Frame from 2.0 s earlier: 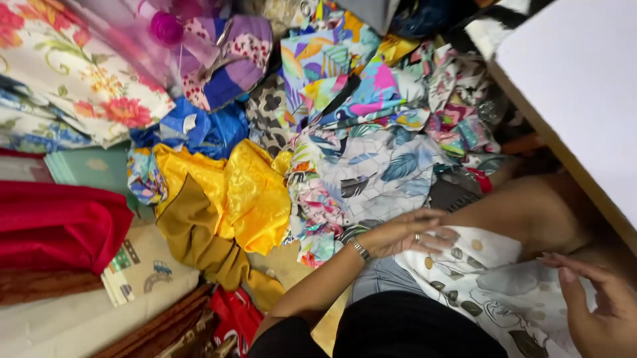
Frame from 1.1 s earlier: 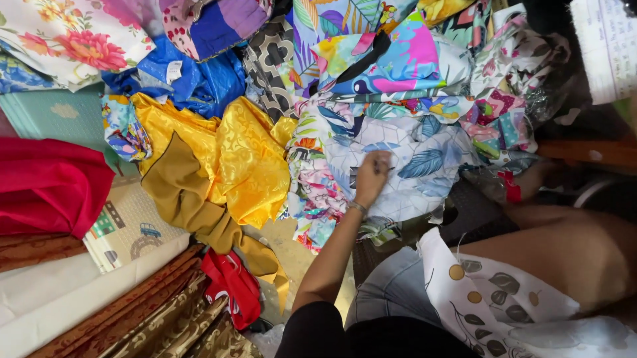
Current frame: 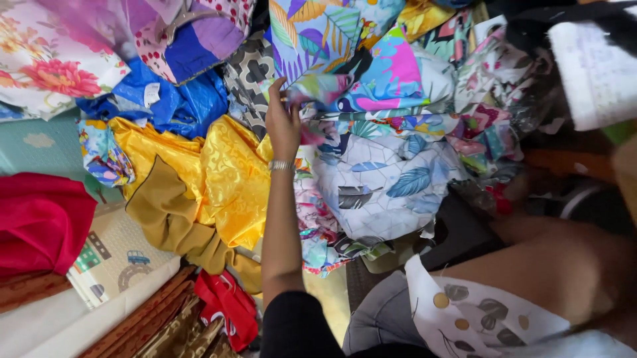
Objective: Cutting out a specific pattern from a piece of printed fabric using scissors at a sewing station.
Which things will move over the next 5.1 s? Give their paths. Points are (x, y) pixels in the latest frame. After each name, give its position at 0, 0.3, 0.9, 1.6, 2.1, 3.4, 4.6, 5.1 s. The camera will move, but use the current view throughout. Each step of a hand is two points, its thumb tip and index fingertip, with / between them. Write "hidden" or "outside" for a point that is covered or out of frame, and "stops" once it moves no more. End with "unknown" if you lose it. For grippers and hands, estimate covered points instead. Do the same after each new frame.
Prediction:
colorful cartoon-print fabric piece: (318, 99) (431, 313) outside outside outside outside outside outside
left hand: (291, 110)/(285, 83) (414, 201)/(421, 194) unknown
right hand: (473, 189)/(497, 166) outside outside outside outside outside unknown

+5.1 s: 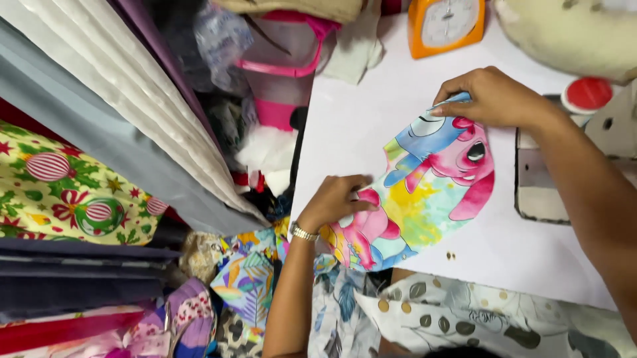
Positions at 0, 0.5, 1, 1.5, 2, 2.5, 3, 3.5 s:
colorful cartoon-print fabric piece: (416, 191) (392, 154) (398, 182) (404, 195) (408, 197) (404, 194) (405, 185) (425, 177)
left hand: (377, 210)/(373, 184) (334, 186)/(341, 178) (370, 195)/(373, 169) (414, 170)/(399, 147) (419, 161)/(406, 157) (352, 154)/(341, 158) (350, 144)/(347, 137) (459, 198)/(442, 158)
right hand: (436, 114)/(435, 114) (485, 187)/(474, 184) (472, 242)/(473, 218) (447, 167)/(466, 147) (455, 162)/(460, 155) (461, 161)/(467, 154) (465, 161)/(467, 152) outside

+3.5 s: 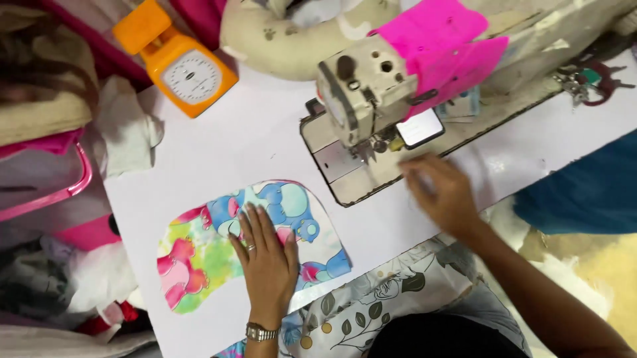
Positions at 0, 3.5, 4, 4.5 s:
colorful cartoon-print fabric piece: (249, 237) (324, 233) (270, 240) (271, 209)
left hand: (291, 233)/(259, 205) (345, 38)/(345, 22) (325, 214)/(281, 209) (324, 242)/(285, 216)

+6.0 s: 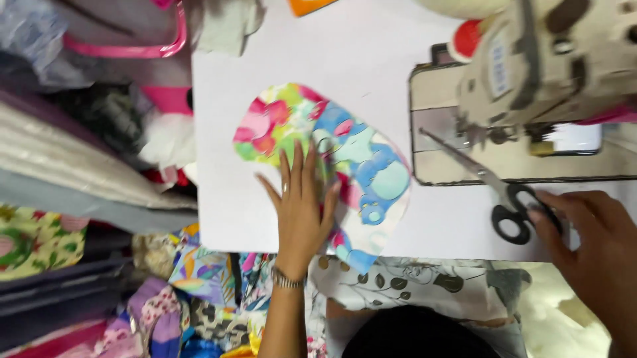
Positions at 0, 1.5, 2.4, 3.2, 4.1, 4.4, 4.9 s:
colorful cartoon-print fabric piece: (326, 159) (317, 179) (317, 181) (320, 182) (320, 182) (322, 182) (328, 182)
black-handled scissors: (498, 187) (428, 271) (427, 266) (431, 265) (439, 262) (438, 261) (432, 268)
left hand: (336, 184)/(312, 146) (372, 269)/(381, 255) (367, 276)/(378, 264) stops
right hand: (536, 210)/(543, 189) (429, 291)/(413, 276) (418, 284)/(412, 270) (416, 280)/(414, 273) (426, 283)/(427, 275) (424, 283)/(421, 274) (420, 290)/(413, 274)

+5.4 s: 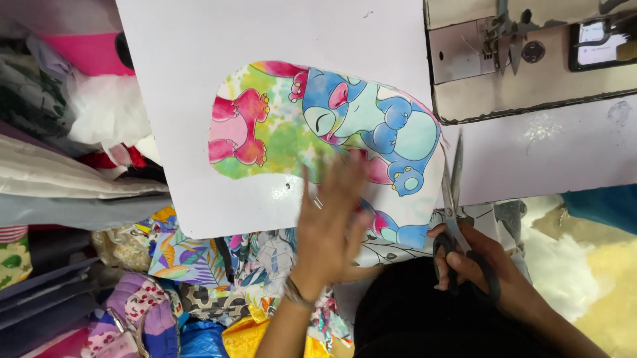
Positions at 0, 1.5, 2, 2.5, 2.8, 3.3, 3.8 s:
colorful cartoon-print fabric piece: (330, 137) (312, 153) (314, 154) stops
left hand: (368, 213)/(367, 165) (393, 217)/(412, 188) (398, 222)/(418, 194) (398, 222)/(418, 195) (400, 222)/(418, 194) (399, 223)/(419, 195) (397, 229)/(422, 203)
right hand: (448, 253)/(430, 239) (438, 255)/(430, 244) (428, 240)/(421, 232) (430, 240)/(428, 241) (432, 237)/(431, 239) (436, 244)/(422, 232) (434, 237)/(426, 231)

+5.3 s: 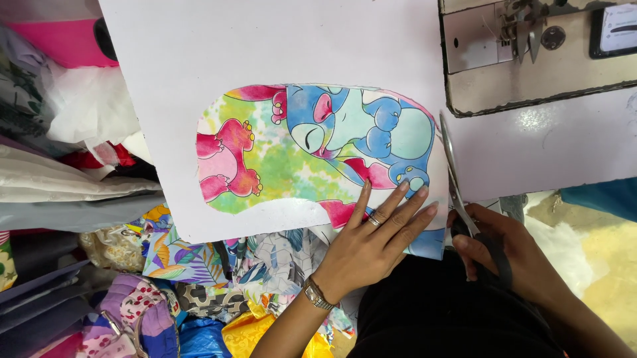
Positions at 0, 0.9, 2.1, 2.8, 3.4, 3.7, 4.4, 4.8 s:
colorful cartoon-print fabric piece: (322, 154) (324, 154) (332, 157) (334, 158) (337, 157) (336, 157) (335, 158) (340, 161)
black-handled scissors: (464, 213) (470, 214) (476, 211) stops
left hand: (409, 234)/(435, 207) (409, 244)/(435, 222) (410, 261)/(436, 236) (406, 264)/(433, 242) (400, 266)/(430, 246) (400, 266)/(430, 246) (398, 267)/(429, 247) (400, 274)/(430, 255)
right hand: (452, 237)/(445, 231) (474, 244)/(444, 229) (470, 238)/(456, 219) (466, 241)/(450, 219) (471, 247)/(452, 222) (468, 244)/(454, 224) (471, 242)/(471, 238) (473, 243)/(453, 225)

